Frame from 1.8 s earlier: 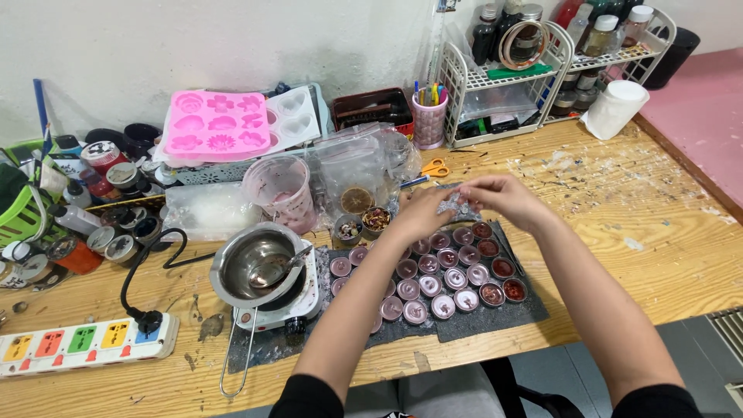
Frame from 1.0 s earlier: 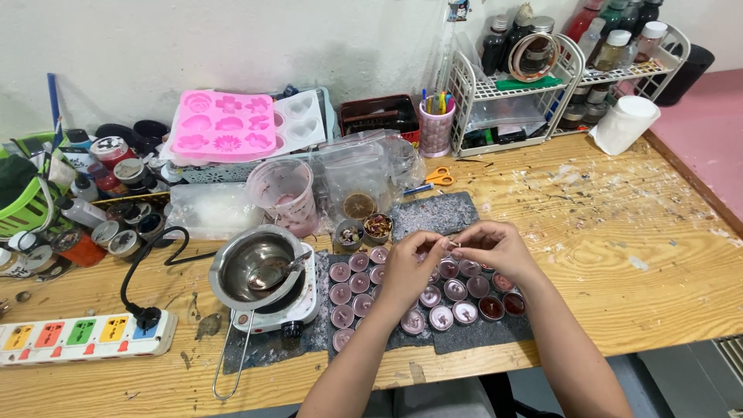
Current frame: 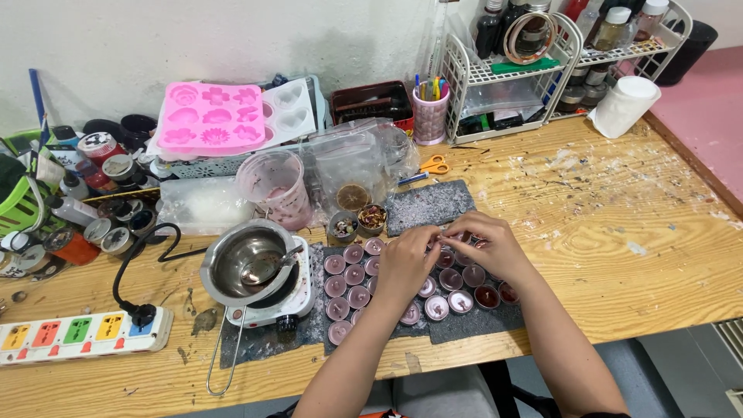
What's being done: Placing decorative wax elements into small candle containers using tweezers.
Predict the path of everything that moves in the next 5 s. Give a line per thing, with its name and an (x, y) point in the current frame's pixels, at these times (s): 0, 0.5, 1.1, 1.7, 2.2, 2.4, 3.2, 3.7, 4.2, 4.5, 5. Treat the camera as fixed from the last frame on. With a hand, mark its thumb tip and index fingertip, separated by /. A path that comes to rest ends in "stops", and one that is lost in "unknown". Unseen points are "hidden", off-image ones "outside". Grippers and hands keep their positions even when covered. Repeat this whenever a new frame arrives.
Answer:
left hand: (440, 245)/(436, 233) (444, 249)/(440, 215) (444, 249)/(437, 217) (442, 249)/(441, 242) (440, 248)/(437, 227) (432, 243)/(428, 226) (429, 246)/(426, 229) (450, 225)/(454, 212) (449, 219)/(452, 216) (450, 220)/(451, 206) (449, 229)/(448, 224)
right hand: (448, 242)/(444, 232) (447, 243)/(444, 234) (454, 242)/(450, 234) (453, 241)/(452, 235) (474, 224)/(475, 219) (485, 227)/(486, 223) (487, 219)/(492, 214) (468, 211)/(463, 209) (476, 214)/(471, 201) (476, 211)/(471, 202) (465, 235)/(463, 226)

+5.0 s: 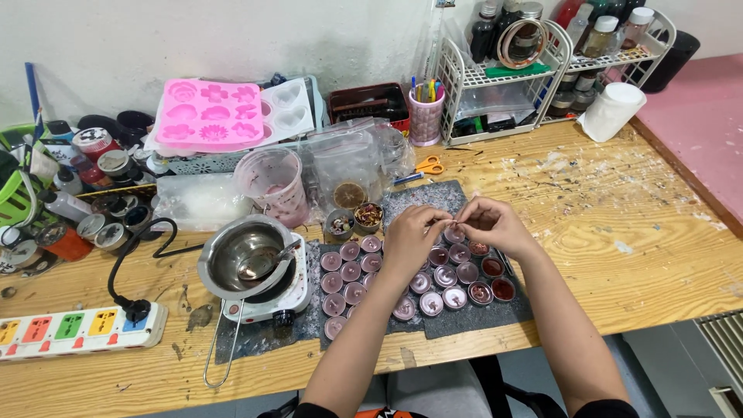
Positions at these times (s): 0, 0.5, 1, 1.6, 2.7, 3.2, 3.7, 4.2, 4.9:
left hand: (448, 223)/(446, 218) (449, 230)/(448, 222) (448, 232)/(445, 226) (448, 232)/(445, 228) (449, 233)/(451, 224) (456, 238)/(452, 209) (455, 245)/(456, 229) (450, 240)/(449, 227) (430, 208)/(436, 196)
right hand: (462, 230)/(461, 222) (459, 237)/(454, 228) (455, 231)/(453, 219) (457, 232)/(454, 222) (453, 230)/(453, 222) (476, 229)/(474, 221) (483, 249)/(484, 240) (485, 246)/(485, 238) (452, 193)/(448, 184)

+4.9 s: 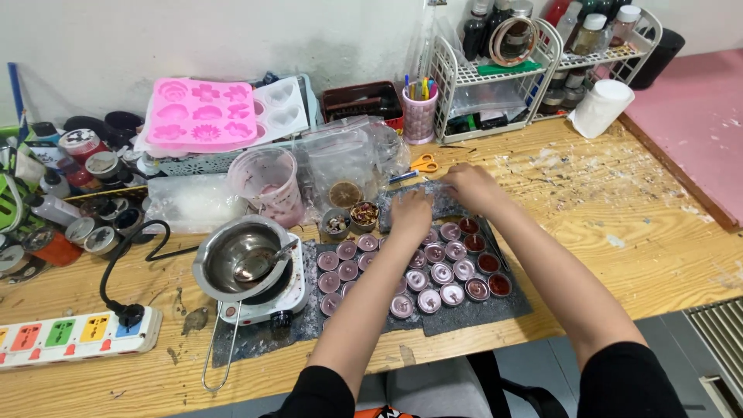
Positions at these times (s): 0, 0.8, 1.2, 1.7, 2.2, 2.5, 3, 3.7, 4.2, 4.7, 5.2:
left hand: (425, 207)/(430, 195) (425, 217)/(428, 203) (458, 220)/(451, 207) (474, 263)/(470, 240) (477, 263)/(473, 252) (469, 267)/(470, 248) (463, 269)/(464, 256) (452, 315)/(453, 277) (433, 300)/(429, 268) (399, 215)/(400, 211) (400, 217)/(400, 214)
right hand: (447, 192)/(442, 183) (454, 175)/(455, 171) (468, 216)/(464, 210) (482, 256)/(483, 249) (487, 261)/(489, 255) (492, 265)/(495, 258) (492, 268)/(494, 262) (495, 301)/(506, 275) (480, 271)/(493, 253) (415, 195)/(405, 194) (411, 196)/(410, 194)

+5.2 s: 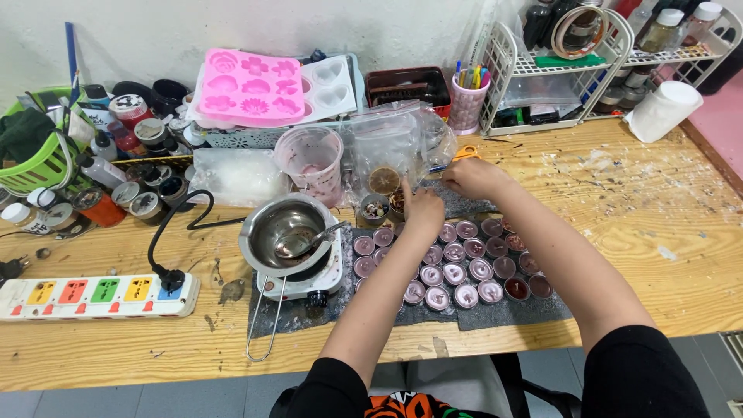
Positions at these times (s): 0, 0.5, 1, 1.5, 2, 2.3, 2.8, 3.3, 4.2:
left hand: (433, 207)/(432, 204) (433, 209)/(431, 204) (438, 210)/(431, 192) (449, 231)/(453, 221) (447, 228)/(443, 222) (444, 223)/(443, 218) (440, 221)/(439, 215) (427, 218)/(426, 213) (449, 230)/(451, 225)
right hand: (448, 186)/(447, 183) (451, 176)/(453, 172) (473, 174)/(467, 164) (462, 229)/(457, 221) (460, 232)/(454, 222) (460, 232)/(457, 222) (460, 231)/(456, 222) (466, 223)/(462, 213) (463, 229)/(459, 222)

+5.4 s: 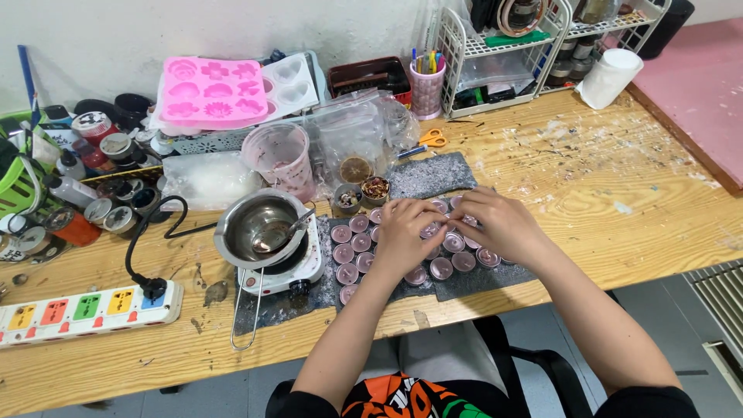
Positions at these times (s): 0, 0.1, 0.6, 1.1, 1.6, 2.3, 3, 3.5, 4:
left hand: (445, 229)/(442, 220) (447, 232)/(443, 222) (454, 246)/(456, 223) (455, 247)/(457, 234) (396, 219)/(389, 204) (367, 221)/(360, 203) (369, 222)/(364, 203) (366, 209)/(359, 193) (369, 219)/(373, 205)
right hand: (453, 228)/(459, 220) (453, 229)/(459, 220) (496, 236)/(500, 229) (513, 252)/(516, 246) (518, 251)/(518, 239) (401, 194)/(397, 185) (375, 183)/(373, 176) (378, 191)/(381, 182) (410, 163)/(411, 157)

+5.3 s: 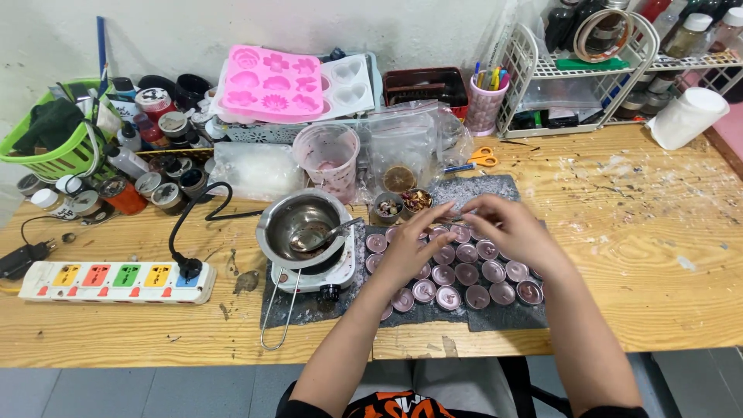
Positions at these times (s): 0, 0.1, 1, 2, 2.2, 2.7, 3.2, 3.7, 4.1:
metal tweezers: (467, 216) (462, 216) (423, 185) (463, 189) (453, 194) (471, 200) (471, 212) (463, 215) (463, 215)
small dark red dried petal: hidden hidden hidden hidden (424, 204) (438, 209) (436, 227) (430, 230) (427, 229)
left hand: (456, 239)/(453, 202) (444, 227)/(444, 203) (403, 224)/(401, 211) (407, 228)/(407, 214) (410, 231)/(411, 217) (416, 236)/(415, 215) (422, 243)/(429, 223) (423, 245)/(427, 232) (424, 245)/(430, 235)
right hand: (470, 216)/(464, 212) (457, 218)/(457, 216) (424, 193)/(426, 183) (465, 195)/(467, 189) (452, 199)/(457, 192) (471, 205)/(473, 200) (475, 220)/(475, 212) (464, 224)/(465, 214) (466, 222)/(465, 213)

